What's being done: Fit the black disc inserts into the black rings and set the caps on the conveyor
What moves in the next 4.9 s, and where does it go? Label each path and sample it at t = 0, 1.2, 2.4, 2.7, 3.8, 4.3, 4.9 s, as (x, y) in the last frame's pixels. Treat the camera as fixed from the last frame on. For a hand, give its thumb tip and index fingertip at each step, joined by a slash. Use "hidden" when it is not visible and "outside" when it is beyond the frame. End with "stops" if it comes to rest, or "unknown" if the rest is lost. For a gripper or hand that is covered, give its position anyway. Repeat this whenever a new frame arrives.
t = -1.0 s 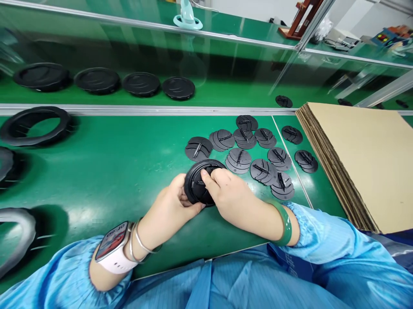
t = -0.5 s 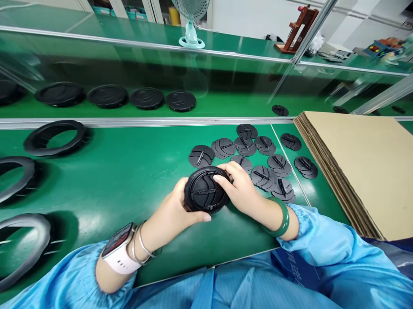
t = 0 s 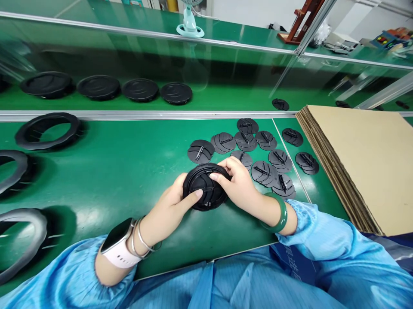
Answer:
black round cap with insert: (206, 186) (209, 182) (196, 87) stops
black plastic ring: (48, 130) outside (192, 219) (171, 214) (198, 207) (196, 183) (197, 185)
black disc insert: (201, 152) (201, 152) (201, 152) (200, 157) (209, 168) (198, 185) (199, 186)
left hand: (203, 188)/(201, 176) (84, 133)/(67, 126) (187, 229)/(196, 224) (189, 215)/(193, 203) (192, 232)/(199, 203) (199, 204)/(193, 181) (200, 205)/(193, 187)
right hand: (213, 174)/(217, 173) (214, 170)/(210, 163) (204, 113)/(201, 112) (203, 158)/(197, 156) (209, 169)/(208, 168) (201, 187)/(199, 185) (200, 188)/(201, 188)

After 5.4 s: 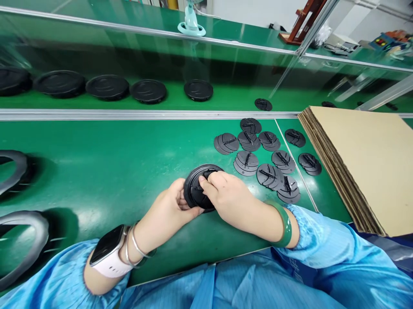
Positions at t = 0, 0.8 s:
left hand: (206, 208)/(196, 190) (201, 195)/(197, 183)
right hand: (209, 189)/(200, 180) (208, 177)/(213, 178)

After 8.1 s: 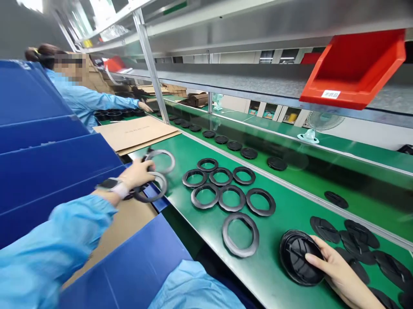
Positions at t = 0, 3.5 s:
black plastic ring: (302, 257) (303, 164)
black disc insert: (302, 257) (304, 163)
right hand: (305, 252)/(299, 236) (286, 177)/(289, 168)

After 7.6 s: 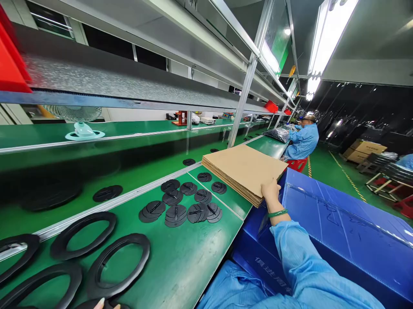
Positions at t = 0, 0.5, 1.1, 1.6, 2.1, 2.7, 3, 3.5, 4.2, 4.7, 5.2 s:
black plastic ring: hidden outside outside outside (96, 245) (114, 258) (120, 255) (124, 258) (124, 257) (123, 258) (123, 254)
black disc insert: (107, 193) (107, 193) (102, 199) (125, 200) (167, 273) (158, 233) (123, 245) (125, 247) (122, 253) stops
stack of cardboard sheets: (245, 169) (231, 175) stops
right hand: (263, 182)/(272, 178) (216, 187)/(215, 182) (89, 200)/(94, 198) (115, 199)/(118, 199) (167, 286)/(156, 281) (155, 236)/(152, 233) (129, 242)/(122, 242) (130, 246)/(124, 245) (131, 250)/(123, 254) (127, 250)/(128, 255) (130, 251)/(115, 251)

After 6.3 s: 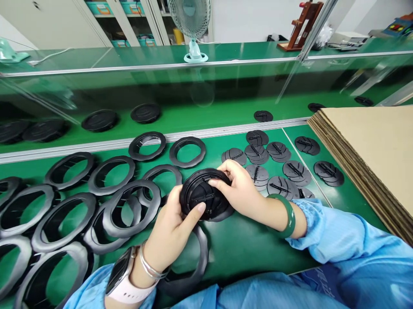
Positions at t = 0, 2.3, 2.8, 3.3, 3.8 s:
black plastic ring: (206, 195) (197, 114) stops
black disc insert: (206, 196) (197, 113) stops
black plastic ring: (179, 259) hidden hidden (217, 211) (220, 209)
black disc insert: (234, 157) (228, 159) (228, 156) (230, 156) (251, 173)
right hand: (211, 179)/(219, 178) (224, 156)/(232, 159) (227, 158)/(232, 160) (232, 158)/(233, 158) (255, 178)/(252, 175)

